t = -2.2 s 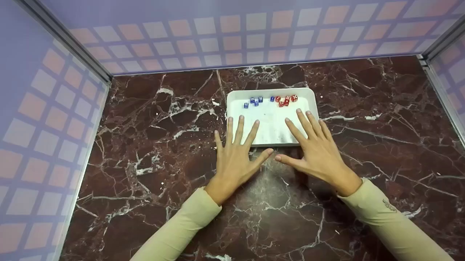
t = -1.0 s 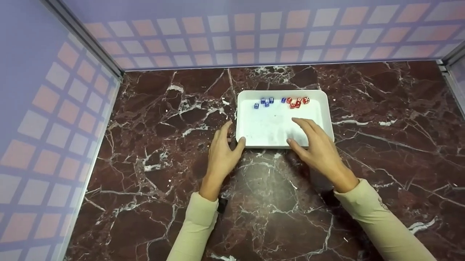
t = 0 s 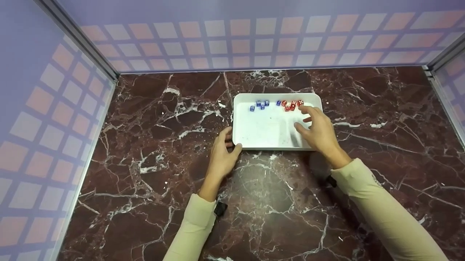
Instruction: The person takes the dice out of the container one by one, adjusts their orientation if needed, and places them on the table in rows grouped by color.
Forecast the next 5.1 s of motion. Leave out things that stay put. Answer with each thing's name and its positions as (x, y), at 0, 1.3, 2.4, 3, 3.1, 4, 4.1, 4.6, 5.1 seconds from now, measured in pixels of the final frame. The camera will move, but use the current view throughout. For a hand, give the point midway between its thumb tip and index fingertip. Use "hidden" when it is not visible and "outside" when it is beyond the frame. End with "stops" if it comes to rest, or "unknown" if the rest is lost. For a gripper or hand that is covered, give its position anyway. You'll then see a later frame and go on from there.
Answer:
red die with white pips: (292, 107) (292, 107) (291, 116) (291, 124) (290, 125) (282, 127) (279, 130) (260, 156) (247, 166)
right hand: (295, 113) (292, 107) (291, 112) (290, 124) (289, 125) (281, 127) (276, 130) (256, 155) (244, 165)

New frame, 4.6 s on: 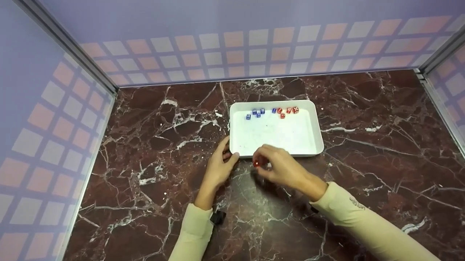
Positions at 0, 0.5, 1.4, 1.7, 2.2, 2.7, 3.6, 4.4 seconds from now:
red die with white pips: (256, 164) (245, 174) (243, 176) stops
right hand: (253, 163) (242, 173) (240, 176) (240, 175) (258, 142) (283, 117) (275, 110) (271, 115)

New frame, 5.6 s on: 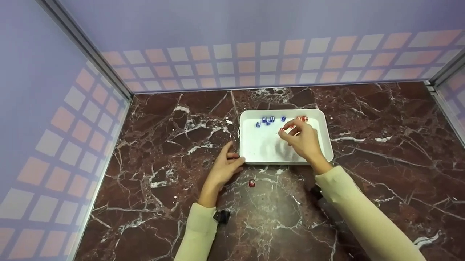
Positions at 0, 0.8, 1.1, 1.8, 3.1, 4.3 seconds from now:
red die with white pips: (282, 130) (267, 191) (265, 188) (264, 182) stops
right hand: (279, 130) (263, 188) (262, 186) (261, 179) (264, 170) (286, 125)

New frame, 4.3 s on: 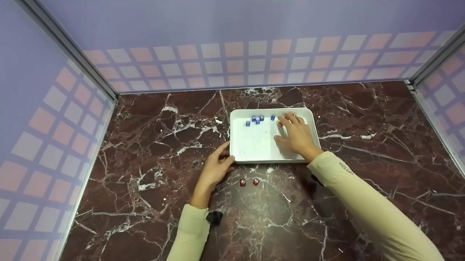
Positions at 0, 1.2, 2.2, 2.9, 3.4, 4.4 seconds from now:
red die with white pips: (280, 124) (277, 133) (279, 173) (271, 182) (267, 181) hidden
right hand: (276, 123) (275, 134) (277, 171) (267, 181) (264, 181) (256, 179)

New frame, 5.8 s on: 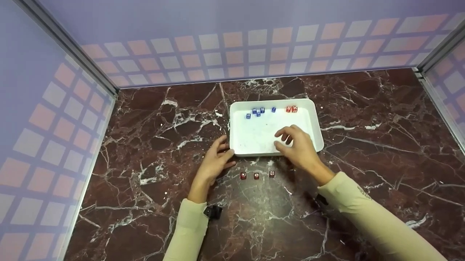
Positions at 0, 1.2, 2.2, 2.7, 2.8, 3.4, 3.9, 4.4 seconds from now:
red die with white pips: (294, 109) (294, 109) (292, 115) (288, 121) (288, 122) (292, 140) (290, 171) (285, 173)
right hand: (273, 137) (292, 107) (290, 115) (286, 120) (285, 120) (290, 139) (286, 169) (283, 171)

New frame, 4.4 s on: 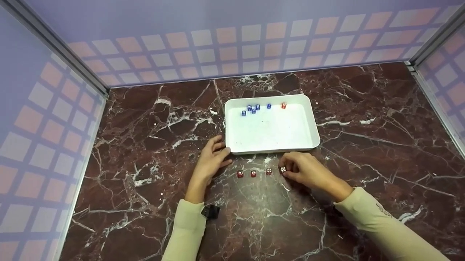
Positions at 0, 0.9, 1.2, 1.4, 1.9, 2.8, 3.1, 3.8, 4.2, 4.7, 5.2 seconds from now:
right hand: (280, 168) (281, 170) (280, 167) (279, 168) (282, 138) (285, 106) (285, 105) (283, 102) (283, 104) (281, 106) (276, 107)

